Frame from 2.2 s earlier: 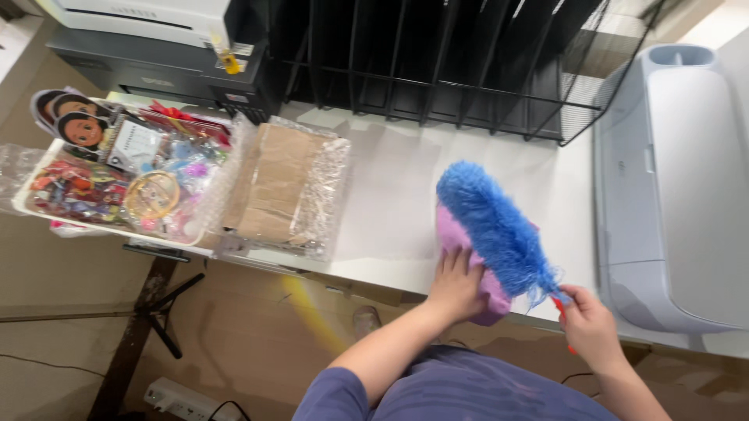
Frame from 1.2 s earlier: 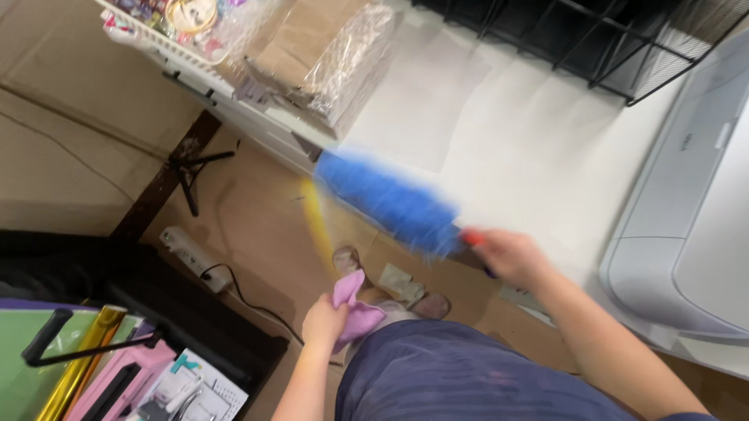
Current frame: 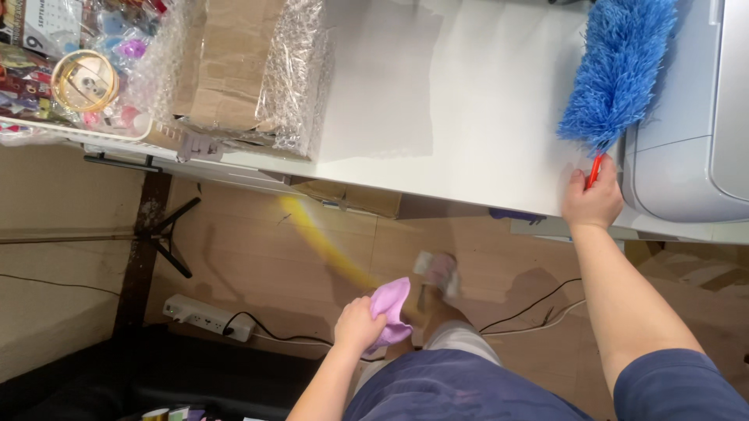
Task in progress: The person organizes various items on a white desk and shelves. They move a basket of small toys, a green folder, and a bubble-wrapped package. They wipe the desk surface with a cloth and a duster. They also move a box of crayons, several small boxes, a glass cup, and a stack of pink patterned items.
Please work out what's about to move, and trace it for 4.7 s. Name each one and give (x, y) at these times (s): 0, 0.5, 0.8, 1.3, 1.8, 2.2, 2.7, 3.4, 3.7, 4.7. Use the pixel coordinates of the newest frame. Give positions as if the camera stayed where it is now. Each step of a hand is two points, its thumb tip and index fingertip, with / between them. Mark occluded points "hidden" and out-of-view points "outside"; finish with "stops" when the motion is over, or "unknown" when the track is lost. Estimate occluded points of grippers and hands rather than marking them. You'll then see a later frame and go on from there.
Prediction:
blue fluffy duster with red handle: (614, 76) (608, 79) (616, 76) (629, 59) (614, 67) (628, 75) (426, 120) (556, 149) (445, 237) (646, 87)
pink cloth: (391, 311) (384, 323) (385, 292) (371, 306) (344, 320) (347, 263) (401, 245) (409, 168) (389, 113) (394, 75)
left hand: (377, 323)/(372, 320) (375, 335)/(367, 331) (377, 309)/(370, 305) (363, 327)/(357, 327) (335, 348)/(325, 347) (340, 298)/(332, 287) (415, 304)/(406, 278) (414, 189)/(390, 159) (410, 115)/(373, 101) (606, 272)/(602, 229)
right hand: (581, 181)/(603, 160) (576, 181)/(604, 158) (580, 182)/(606, 157) (586, 186)/(605, 160) (581, 178)/(603, 153) (629, 191)/(624, 172) (546, 204)/(528, 186) (599, 253)/(587, 226) (515, 316)/(503, 296) (640, 306)/(622, 281)

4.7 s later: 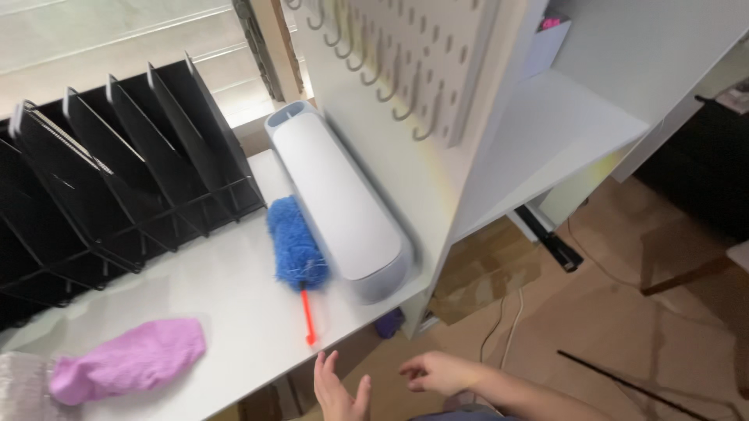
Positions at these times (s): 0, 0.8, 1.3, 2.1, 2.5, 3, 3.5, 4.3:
white box of pencils and crayons: (541, 44) (541, 44) (526, 44) (615, 68) (658, 75) (700, 82) (709, 103) (744, 121)
left hand: (370, 382)/(337, 356) (497, 221)/(496, 205) (482, 218)/(482, 220) (523, 220)/(530, 204) (565, 191)/(544, 167) (571, 120)/(523, 124) (575, 133)/(518, 120) (550, 147)/(506, 139)
right hand: (412, 388)/(400, 372) (488, 145)/(484, 131) (482, 87)/(500, 69) (560, 148)/(578, 145) (597, 164)/(617, 163) (649, 183)/(668, 182) (665, 188)/(690, 190) outside/(748, 137)

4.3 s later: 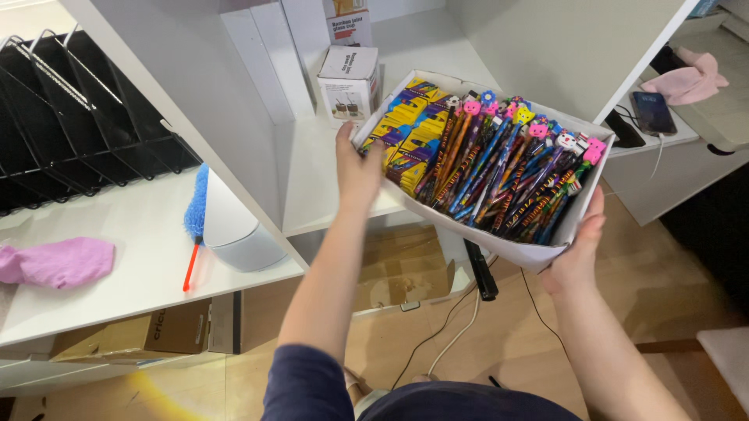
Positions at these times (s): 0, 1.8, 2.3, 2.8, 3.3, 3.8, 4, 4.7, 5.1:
white box of pencils and crayons: (482, 161) (296, 375) outside outside outside outside outside outside outside
left hand: (383, 153)/(352, 136) outside outside outside outside outside outside outside outside

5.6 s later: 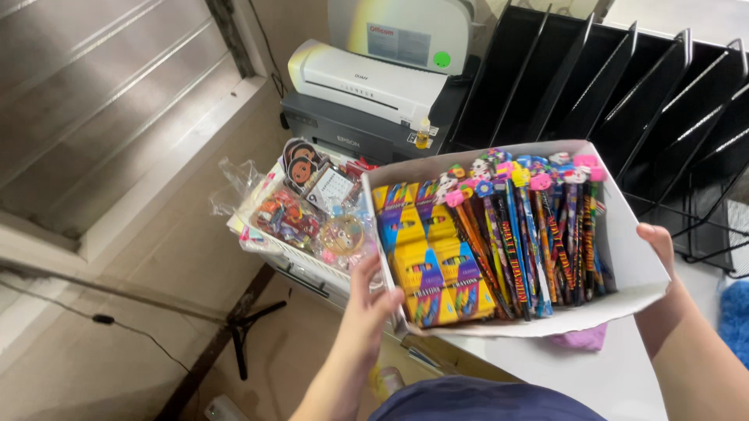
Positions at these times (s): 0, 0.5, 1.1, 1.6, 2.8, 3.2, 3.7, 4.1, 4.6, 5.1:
white box of pencils and crayons: (506, 243) (481, 264) (466, 243) (478, 231) stops
left hand: (398, 299)/(383, 264) (413, 329)/(376, 321) (458, 336)/(407, 326) (462, 346)/(406, 318) outside outside outside outside outside outside
right hand: (636, 234)/(587, 218) (558, 206)/(543, 208) (492, 148)/(490, 151) (482, 217)/(470, 177) outside outside outside outside outside outside

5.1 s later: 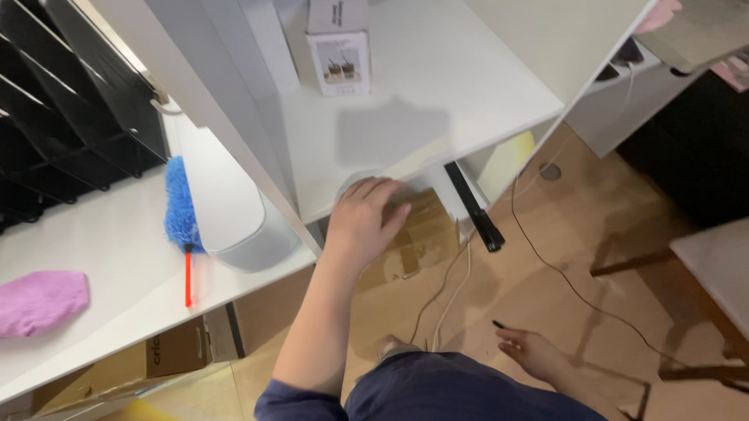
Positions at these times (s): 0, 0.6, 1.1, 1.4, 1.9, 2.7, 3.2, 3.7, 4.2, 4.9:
small white glass cup box: (339, 47) (339, 47) (359, 34) (361, 31) (366, 36) (353, 27) (357, 32) stops
left hand: (405, 215)/(400, 193) (399, 120)/(370, 96) (393, 62)/(334, 49) (385, 45)/(321, 15) (389, 56)/(336, 33) (380, 56)/(335, 31) (381, 57)/(336, 33) (382, 59)/(341, 35) (385, 55)/(344, 34) (383, 65)/(343, 49)
right hand: (501, 347)/(498, 337) (492, 165)/(485, 156) (480, 166)/(463, 126) (481, 167)/(465, 125) (406, 2)/outside outside outside outside outside outside

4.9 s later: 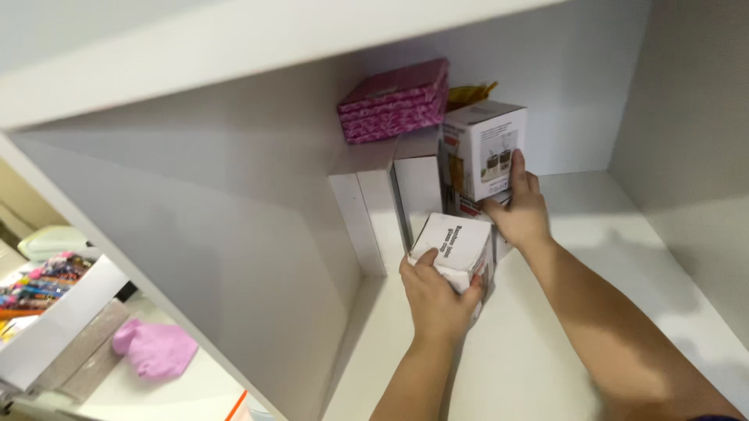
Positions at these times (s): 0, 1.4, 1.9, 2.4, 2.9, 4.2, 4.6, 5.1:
small white glass cup box: (454, 254) (454, 258) (443, 261) (444, 263) (443, 270) outside outside outside
stack of two white glass cup boxes: (482, 164) (510, 169) (510, 182) (513, 182) (520, 194) (580, 309) (599, 323) (587, 305)
left hand: (477, 288)/(434, 260) (482, 300)/(435, 267) (472, 297)/(426, 266) (472, 299)/(426, 269) (468, 312)/(424, 274) outside outside outside
right hand: (479, 210)/(522, 159) (471, 222)/(543, 173) (488, 235)/(566, 184) (490, 225)/(554, 179) (492, 245)/(574, 198) (573, 405)/(641, 329) outside/(668, 346) (532, 386)/(659, 338)

